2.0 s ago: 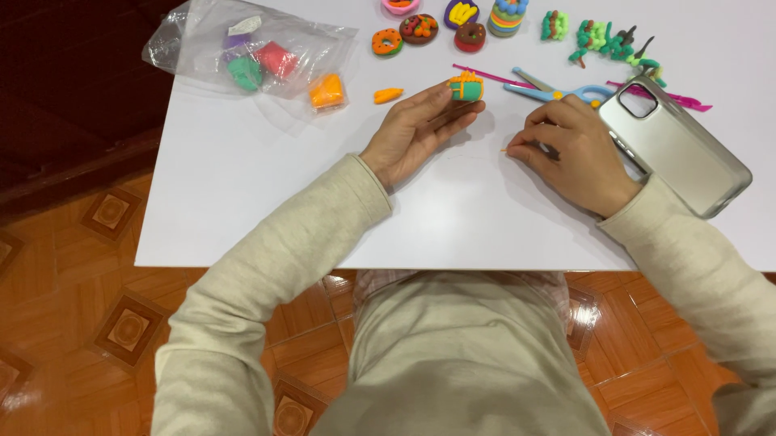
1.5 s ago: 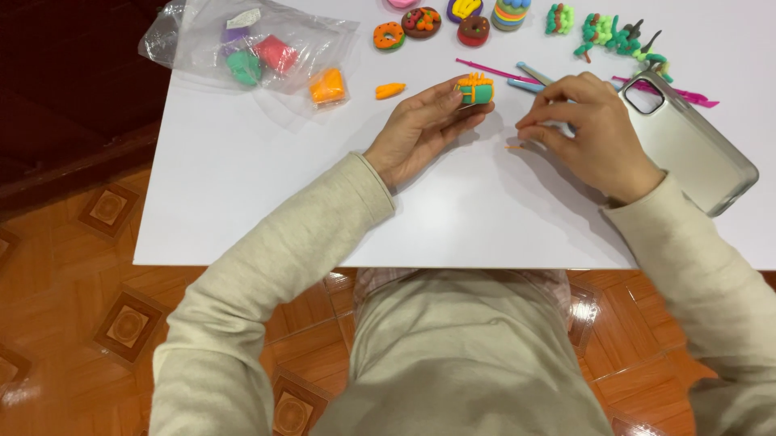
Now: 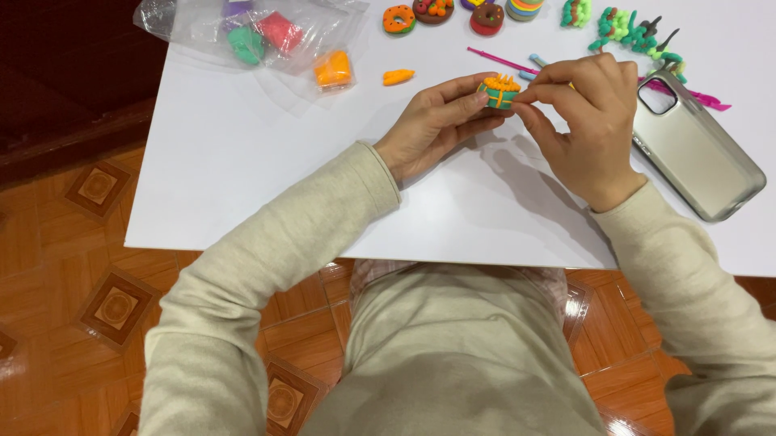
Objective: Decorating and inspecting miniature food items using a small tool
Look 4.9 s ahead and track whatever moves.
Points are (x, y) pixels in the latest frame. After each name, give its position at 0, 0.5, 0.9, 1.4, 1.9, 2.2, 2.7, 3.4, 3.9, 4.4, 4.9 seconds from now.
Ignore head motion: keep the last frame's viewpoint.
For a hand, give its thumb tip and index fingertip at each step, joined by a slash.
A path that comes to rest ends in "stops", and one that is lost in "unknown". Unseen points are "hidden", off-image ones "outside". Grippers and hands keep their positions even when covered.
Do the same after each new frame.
green and orange miniature clay cake: (500, 92) (500, 92) (496, 93) (496, 89) (500, 91) (501, 91) (501, 91) (506, 87) (511, 85) (487, 88) (479, 96)
small tapered lump of orange clay: (396, 76) (396, 76) (396, 76) (396, 76) (396, 76) (396, 76) (396, 76) (396, 76) (396, 76) (408, 72) (460, 83)
left hand: (484, 94)/(503, 79) (486, 97)/(504, 80) (497, 109)/(499, 78) (491, 98)/(503, 79) (494, 101)/(508, 82) (495, 100)/(509, 81) (495, 100)/(512, 81) (500, 103)/(514, 68) (499, 100)/(502, 58) (423, 83)/(409, 68) (471, 86)/(473, 69)
right hand: (514, 91)/(523, 95) (514, 90)/(524, 95) (510, 96)/(519, 100) (534, 84)/(541, 91) (515, 96)/(531, 99) (514, 95)/(530, 99) (519, 98)/(529, 99) (513, 107)/(547, 66) (515, 110)/(522, 79) (494, 101)/(498, 71) (485, 82)/(484, 67)

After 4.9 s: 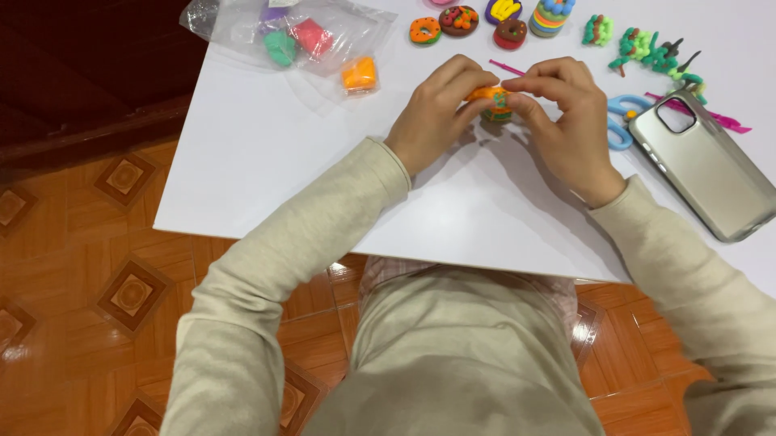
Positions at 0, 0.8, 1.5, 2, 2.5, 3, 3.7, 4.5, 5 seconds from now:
small tapered lump of orange clay: (483, 93) (490, 101) (451, 85) hidden hidden hidden hidden hidden hidden
left hand: (493, 97)/(496, 81) (497, 101)/(502, 96) (459, 92)/(450, 77) (482, 101)/(487, 91) (478, 102)/(481, 102) (475, 103)/(481, 101) (475, 104)/(480, 105) (472, 101)/(483, 96) (503, 134)/(507, 67)
right hand: (507, 94)/(506, 80) (504, 93)/(510, 101) (558, 73)/(568, 78) (538, 96)/(550, 104) (540, 118)/(539, 98) (549, 142)/(535, 128) (558, 115)/(552, 113) (547, 115)/(559, 114) (549, 113)/(554, 110)

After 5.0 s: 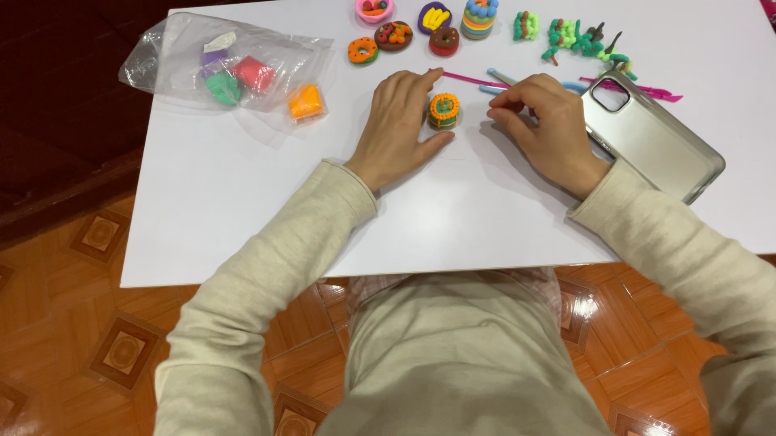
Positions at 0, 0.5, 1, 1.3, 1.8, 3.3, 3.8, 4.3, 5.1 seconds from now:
thin orange clay strip: hidden hidden hidden (501, 100) (504, 102) hidden hidden hidden (491, 157)
left hand: (451, 135)/(441, 72) (453, 124)/(454, 70) (458, 121)/(455, 70) (450, 119)/(449, 62) (454, 119)/(447, 61) (439, 118)/(440, 65) stops
right hand: (490, 110)/(494, 106) (490, 110)/(492, 108) (489, 112)/(491, 110) (503, 102)/(494, 90) (499, 106)/(502, 98) (490, 153)/(504, 156) (492, 157)/(502, 161) (493, 151)/(497, 151) (495, 153)/(503, 158)

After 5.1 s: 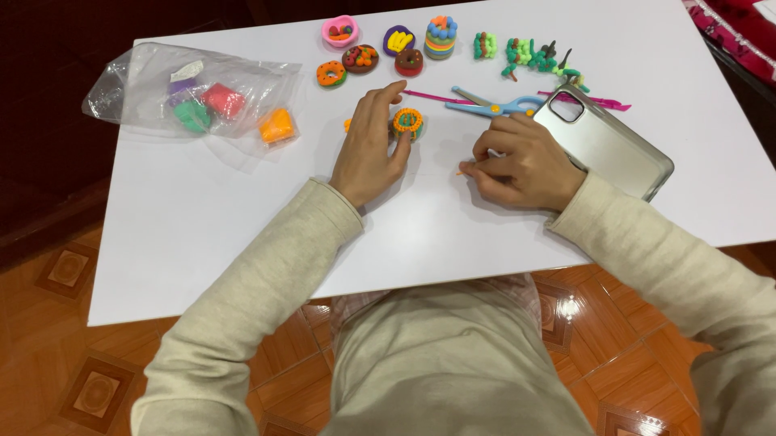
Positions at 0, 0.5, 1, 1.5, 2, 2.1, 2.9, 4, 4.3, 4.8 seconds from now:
thin orange clay strip: (460, 171) hidden hidden hidden hidden hidden (461, 147) (476, 140) (465, 154) (460, 156)
right hand: (463, 168)/(471, 172) (458, 172)/(461, 168) (457, 164)/(461, 159) (491, 141)/(462, 142) (489, 154)/(463, 160) (492, 149)/(466, 152) (468, 148)/(476, 144) (479, 136)/(480, 130) (473, 143)/(478, 138) (470, 142)/(461, 139)

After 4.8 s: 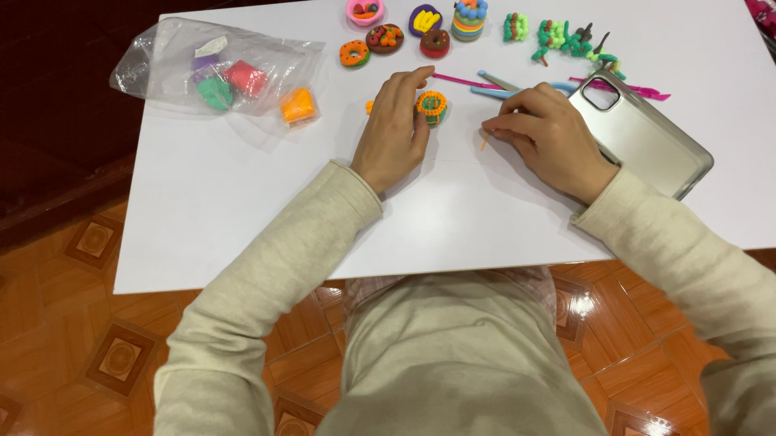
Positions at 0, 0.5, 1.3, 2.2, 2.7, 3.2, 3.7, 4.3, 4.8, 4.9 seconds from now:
green and orange miniature clay cake: (430, 108) (432, 107) (452, 102) stops
thin orange clay strip: (484, 142) (478, 139) (468, 100) (467, 99) (465, 103) (462, 106) stops
left hand: (416, 115)/(432, 70) (435, 127)/(432, 71) (452, 116)/(433, 64) (452, 115)/(433, 65) (451, 117)/(434, 65) (453, 120)/(434, 65) stops
right hand: (495, 127)/(486, 124) (488, 125)/(486, 122) (477, 91)/(476, 96) (476, 91)/(476, 99) (474, 93)/(476, 98) (474, 95)/(474, 99) stops

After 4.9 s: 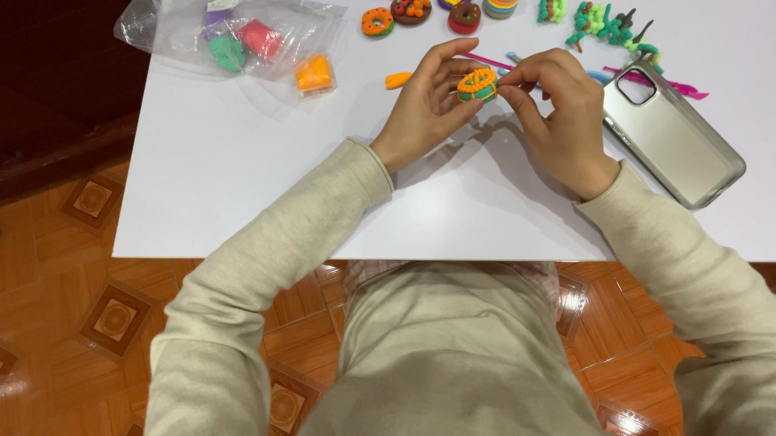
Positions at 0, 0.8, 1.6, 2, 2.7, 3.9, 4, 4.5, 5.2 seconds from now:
green and orange miniature clay cake: (478, 85) (354, 5) (434, 42) (457, 51) (458, 47) (465, 69) (461, 88) (467, 104) (467, 104)
small tapered lump of orange clay: (398, 80) (398, 80) (398, 80) (398, 80) (398, 80) (398, 80) (398, 80) (399, 71) (456, 78)
left hand: (483, 104)/(476, 45) outside (445, 60)/outside (457, 67)/outside (463, 71)/outside (431, 57)/outside (409, 58)/(402, 2) (401, 78)/(408, 61) (462, 82)/(466, 69)
right hand: (504, 81)/(508, 86) (426, 87)/(428, 87) (478, 43)/(477, 34) (474, 54)/(480, 36) (466, 65)/(466, 29) (456, 95)/(471, 56) (456, 109)/(468, 72) (475, 121)/(476, 67) (470, 76)/(473, 72)

